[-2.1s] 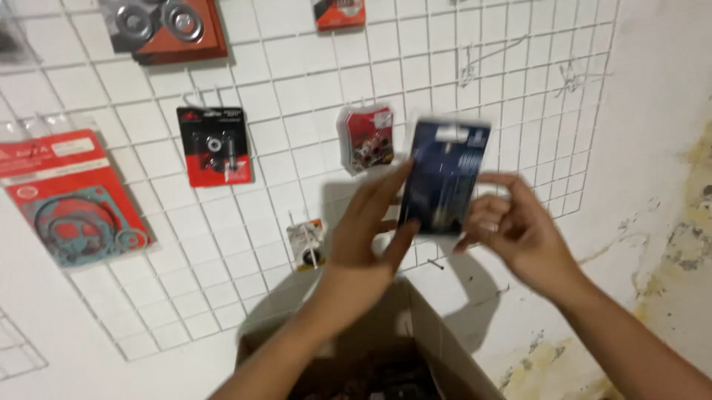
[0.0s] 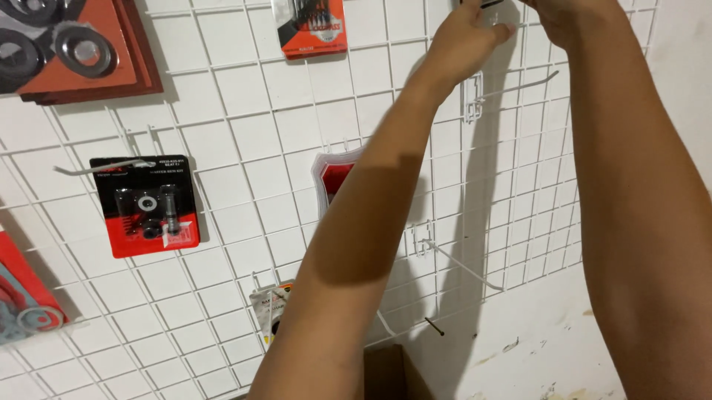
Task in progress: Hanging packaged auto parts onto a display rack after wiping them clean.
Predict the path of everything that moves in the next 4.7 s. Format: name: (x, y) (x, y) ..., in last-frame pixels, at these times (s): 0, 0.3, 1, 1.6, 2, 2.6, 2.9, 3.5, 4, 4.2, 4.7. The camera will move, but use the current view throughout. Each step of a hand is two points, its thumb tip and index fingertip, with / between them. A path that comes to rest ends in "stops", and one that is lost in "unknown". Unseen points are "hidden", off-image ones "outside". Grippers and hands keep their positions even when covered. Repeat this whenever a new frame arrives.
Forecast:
grey and yellow cloth: hidden hidden outside outside outside outside outside outside (387, 379) outside outside
left hand: (505, 33)/(495, 1) (512, 46)/(501, 14) (528, 236)/(531, 175) outside outside outside outside outside (326, 390)/(348, 363) (322, 396)/(363, 381) outside/(376, 394)

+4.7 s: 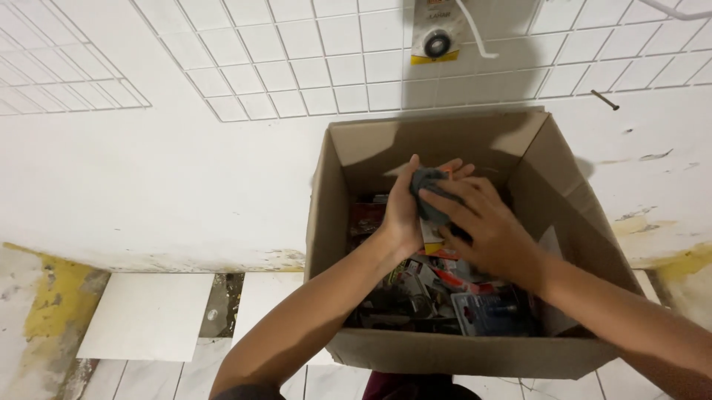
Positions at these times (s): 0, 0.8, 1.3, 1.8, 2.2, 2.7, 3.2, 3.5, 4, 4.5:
grey and yellow cloth: (432, 193) (449, 184) (491, 214) (513, 190) (455, 183) (478, 194) (453, 212) (459, 195) (470, 194) (445, 219)
white and yellow carded bearing pack: (436, 218) (443, 194) (446, 184) (442, 162) (439, 186) (449, 196) (441, 215) (451, 223) (456, 215) (452, 219)
left hand: (413, 154)/(457, 159) (412, 137)/(468, 140) (424, 119)/(477, 126) (445, 189)/(434, 165) (447, 220)/(447, 191) (451, 231)/(435, 195) (440, 252)/(431, 216) (447, 257)/(437, 216) (459, 258)/(449, 203) (445, 264)/(438, 216)
right hand: (435, 219)/(419, 191) (454, 205)/(439, 180) (467, 215)/(480, 181) (497, 186)/(530, 156) (467, 200)/(454, 162) (482, 200)/(475, 165) (478, 230)/(459, 192) (484, 226)/(466, 192) (489, 231)/(473, 192) (464, 253)/(443, 227)

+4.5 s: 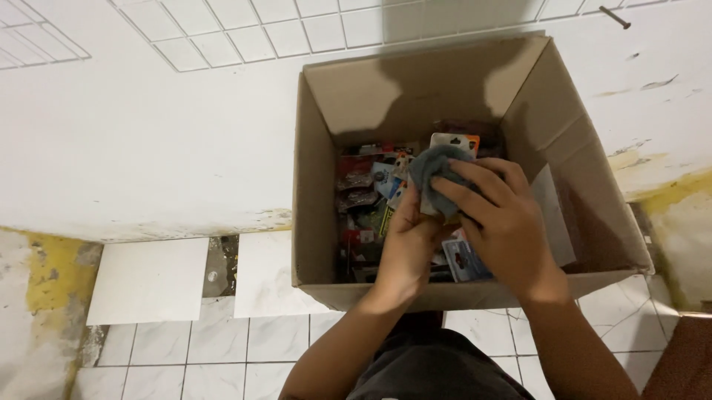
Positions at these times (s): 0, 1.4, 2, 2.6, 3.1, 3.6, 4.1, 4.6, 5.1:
grey and yellow cloth: (441, 176) (494, 159) (446, 199) (433, 225) (476, 177) (480, 178) (457, 191) (479, 157) (477, 189)
white and yellow carded bearing pack: (449, 173) (459, 189) (412, 171) (420, 170) (454, 195) (452, 190) (437, 187) (453, 151) (456, 172)
left hand: (439, 224)/(435, 169) (439, 235)/(452, 188) (389, 191)/(411, 169) (386, 185)/(413, 157) (435, 181)/(458, 175) (432, 192)/(450, 171) (410, 195)/(439, 174) (427, 152)/(458, 132) (438, 155)/(453, 152)
right hand: (461, 212)/(438, 184) (504, 201)/(501, 149) (459, 238)/(442, 204) (444, 249)/(427, 220) (487, 190)/(463, 174) (498, 207)/(472, 177) (464, 231)/(446, 193) (474, 196)/(469, 154) (469, 208)/(475, 187)

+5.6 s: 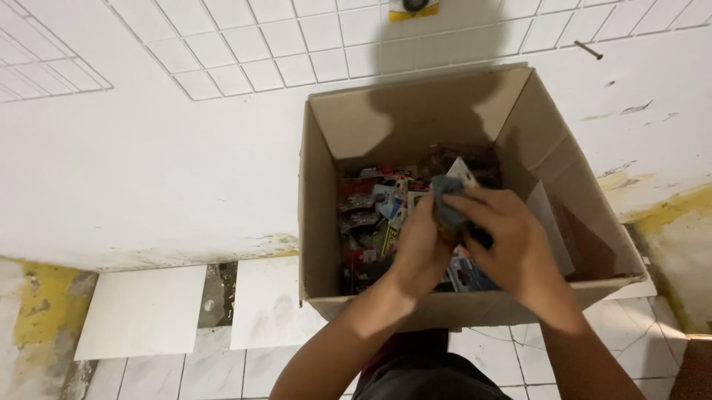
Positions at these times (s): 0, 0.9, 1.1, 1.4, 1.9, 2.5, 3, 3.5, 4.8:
grey and yellow cloth: (451, 204) (469, 192) (497, 164) (494, 165) (512, 158) (486, 177) (462, 202) (451, 210) (443, 185)
white and yellow carded bearing pack: (458, 187) (476, 186) (472, 195) (469, 190) (481, 188) (454, 171) (437, 172) (433, 168) (460, 154)
left hand: (437, 186)/(457, 187) (451, 184)/(474, 186) (454, 182)/(480, 180) (455, 179)/(481, 178) (460, 178)/(488, 183) (433, 162)/(457, 155) (402, 168)/(421, 160) (399, 168)/(410, 163) (408, 171)/(448, 166)
right hand: (465, 228)/(448, 199) (481, 220)/(463, 187) (497, 202)/(500, 153) (500, 201)/(496, 153) (510, 194)/(521, 139) (480, 217)/(476, 165) (463, 232)/(452, 204) (456, 232)/(440, 215) (448, 210)/(435, 193)

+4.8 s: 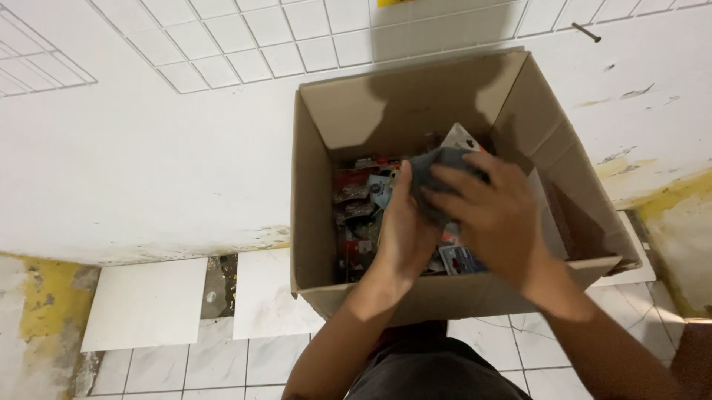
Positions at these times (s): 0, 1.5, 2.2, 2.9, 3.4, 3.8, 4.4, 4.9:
grey and yellow cloth: (439, 181) (470, 198) (517, 177) (428, 187) (465, 148) (450, 160) (426, 204) (429, 212)
white and yellow carded bearing pack: (456, 150) (455, 143) (438, 163) (438, 158) (444, 181) (439, 185) (449, 164) (449, 170)
left hand: (405, 168)/(445, 163) (449, 176)/(447, 132) (423, 180)/(427, 157) (403, 169)/(423, 150) (422, 170)/(436, 159) (418, 174)/(435, 165) (413, 173)/(430, 165) (419, 171)/(433, 165)
right hand: (445, 207)/(431, 189) (472, 199)/(469, 167) (511, 170)/(530, 152) (455, 218)/(435, 192) (474, 179)/(459, 147) (464, 202)/(448, 165) (449, 234)/(430, 208) (452, 241)/(434, 216)

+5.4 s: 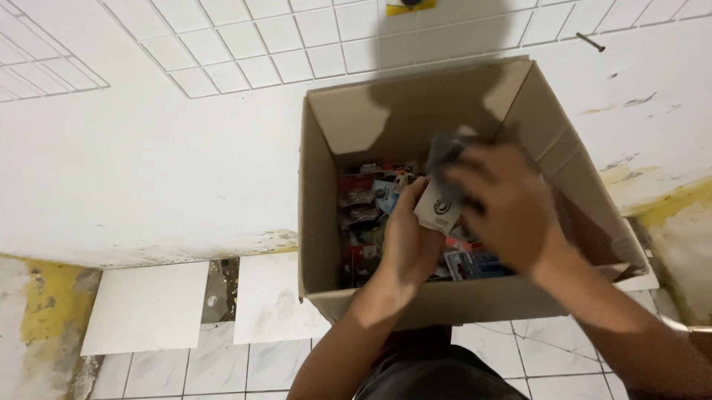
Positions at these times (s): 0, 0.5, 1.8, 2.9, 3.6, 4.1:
grey and yellow cloth: (447, 164) (458, 156) (430, 187) (464, 157) (448, 213) (463, 198)
white and yellow carded bearing pack: (442, 196) (444, 193) (439, 173) (439, 191) (441, 172) (448, 167)
left hand: (423, 182)/(441, 171) (425, 181)/(444, 170) (405, 184)/(421, 180) (408, 184)/(429, 175) (408, 176)/(429, 172) (438, 180)/(451, 149)
right hand: (464, 207)/(449, 172) (473, 204)/(457, 165) (447, 215)/(422, 197) (479, 192)/(454, 164) (454, 242)/(430, 227) (435, 234)/(457, 187)

